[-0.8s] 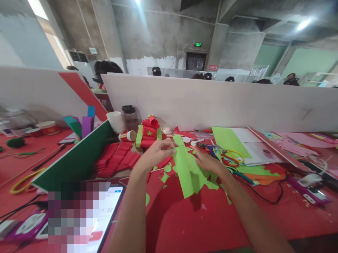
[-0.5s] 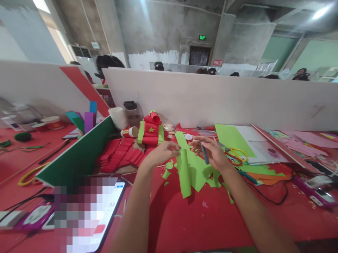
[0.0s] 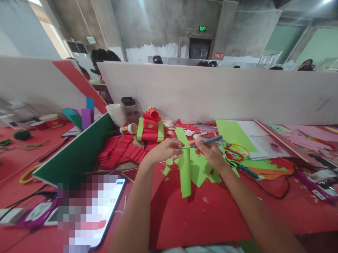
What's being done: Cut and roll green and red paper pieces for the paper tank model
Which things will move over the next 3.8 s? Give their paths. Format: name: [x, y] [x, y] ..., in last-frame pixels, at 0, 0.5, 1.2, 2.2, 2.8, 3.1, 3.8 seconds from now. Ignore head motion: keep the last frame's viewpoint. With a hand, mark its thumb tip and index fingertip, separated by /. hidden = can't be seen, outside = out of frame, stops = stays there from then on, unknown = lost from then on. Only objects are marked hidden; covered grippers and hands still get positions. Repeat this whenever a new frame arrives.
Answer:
light green paper sheet: [185, 171] [185, 174] [184, 174] [183, 175] [185, 145] [187, 140] [194, 133]
blue-gray pen: [209, 141] [205, 146] [204, 148] [203, 148] [198, 151] [210, 141] [221, 138]
left hand: [185, 153]/[182, 154] [184, 153]/[182, 155] [184, 152]/[183, 154] [183, 152]/[182, 155] [177, 136]/[174, 140] [174, 134]/[172, 137] [177, 140]/[173, 136]
right hand: [196, 142]/[190, 146] [192, 148]/[189, 148] [191, 150]/[188, 149] [191, 150]/[189, 149] [190, 165]/[187, 137] [200, 144]/[197, 134] [208, 135]/[211, 136]

